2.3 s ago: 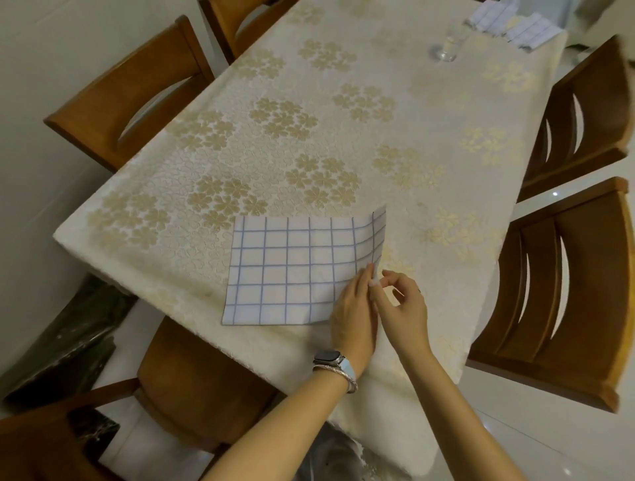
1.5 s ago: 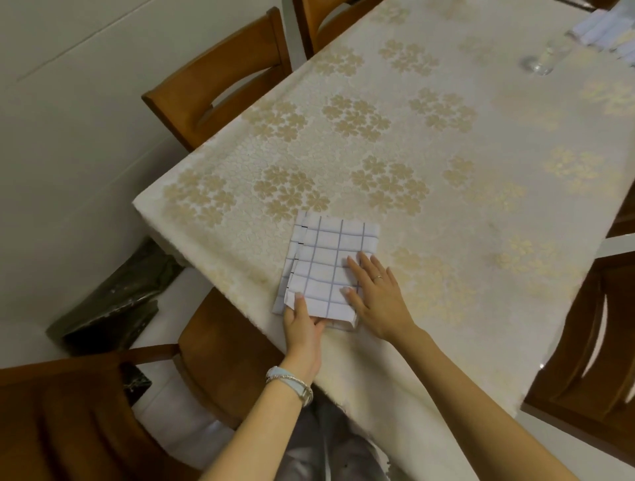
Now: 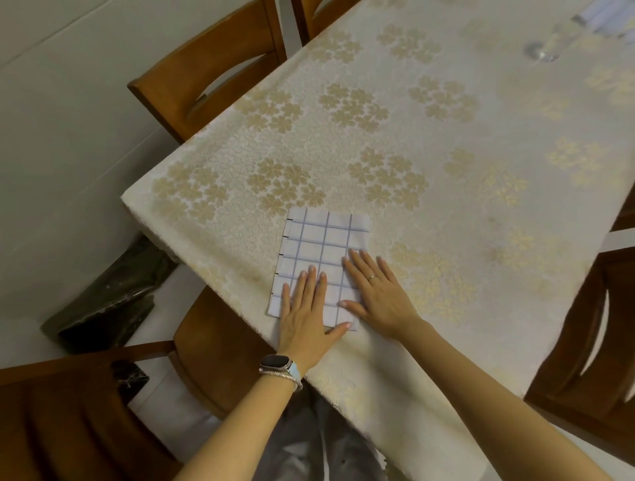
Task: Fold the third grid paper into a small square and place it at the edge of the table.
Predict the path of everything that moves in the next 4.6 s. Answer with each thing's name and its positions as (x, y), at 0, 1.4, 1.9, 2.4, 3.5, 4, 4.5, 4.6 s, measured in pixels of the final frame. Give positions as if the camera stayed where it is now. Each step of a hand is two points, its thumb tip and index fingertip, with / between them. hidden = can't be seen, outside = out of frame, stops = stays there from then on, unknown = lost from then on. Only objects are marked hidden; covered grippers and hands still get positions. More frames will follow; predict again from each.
white blue-grid paper: (319, 266) (319, 266) (333, 274) (337, 259) (340, 250) stops
left hand: (350, 319)/(320, 274) (349, 329)/(332, 279) (281, 310)/(297, 289) (289, 293)/(292, 282) (310, 250)/(298, 234) (344, 262)/(342, 235) (339, 259)/(328, 225) (329, 253)/(321, 226)
right hand: (341, 300)/(348, 258) (352, 301)/(340, 277) (377, 301)/(356, 285) (382, 289)/(384, 287) (385, 253)/(387, 265) (367, 257)/(365, 236) (352, 258)/(357, 230) (351, 256)/(356, 228)

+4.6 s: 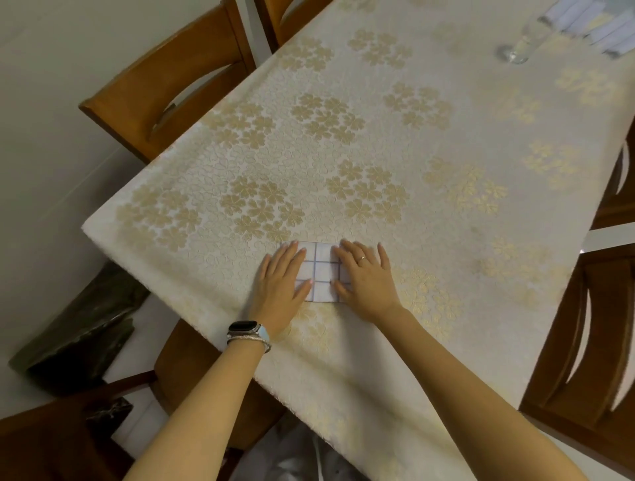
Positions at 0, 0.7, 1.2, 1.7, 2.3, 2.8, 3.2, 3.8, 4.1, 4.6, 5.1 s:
white blue-grid paper: (321, 271) (324, 306) (338, 311) (359, 423) outside outside outside outside outside outside outside
left hand: (311, 277)/(302, 248) (298, 304)/(299, 297) (311, 297)/(312, 294) (317, 398)/(315, 375) outside outside outside outside outside outside outside
right hand: (334, 277)/(339, 248) (347, 327)/(356, 301) (368, 306)/(370, 291) (397, 415)/(380, 398) outside outside outside outside outside outside outside

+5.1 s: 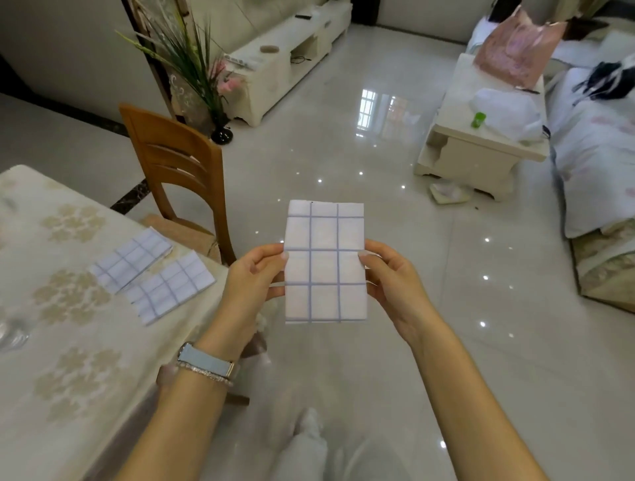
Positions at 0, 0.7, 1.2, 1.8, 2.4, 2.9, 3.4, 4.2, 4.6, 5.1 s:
white blue-grid paper: (325, 262) (276, 121) (180, 113) (100, 168) (91, 227) stops
white blue-grid paper: (171, 288) (171, 288) (171, 288) (171, 288) (171, 288) (171, 288) (171, 288) (178, 285) (184, 286) (186, 285)
left hand: (283, 251)/(287, 244) (249, 121)/(249, 121) (158, 121)/(157, 120) (90, 182)/(92, 181) (105, 238)/(101, 245) (126, 246)/(119, 254) (173, 289)/(174, 303) (194, 296)/(196, 300) (202, 295)/(203, 300) (137, 261)/(133, 270)
right hand: (361, 256)/(349, 245) (293, 105)/(283, 104) (186, 93)/(179, 96) (93, 155)/(84, 159) (71, 215)/(63, 226) (66, 211)/(56, 214) (145, 253)/(137, 263) (157, 271)/(145, 281) (160, 271)/(148, 284) (102, 242)/(88, 248)

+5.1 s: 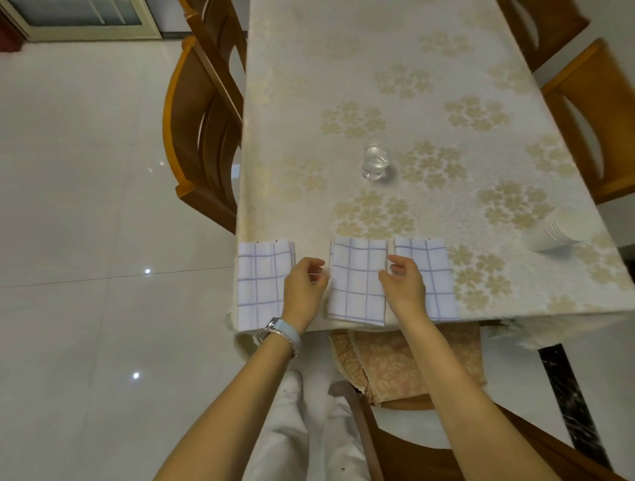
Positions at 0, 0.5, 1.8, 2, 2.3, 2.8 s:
white blue-grid paper: (357, 281) (353, 280) (325, 279) stops
left hand: (324, 272)/(322, 263) (322, 274)/(321, 268) (297, 273)/(293, 266) (335, 265)/(335, 259) (392, 275)/(387, 270) (392, 275)/(390, 273)
right hand: (382, 269)/(391, 257) (376, 271)/(381, 260) (359, 268)/(364, 253) (400, 268)/(404, 254) (457, 279)/(463, 269) (448, 282)/(452, 273)

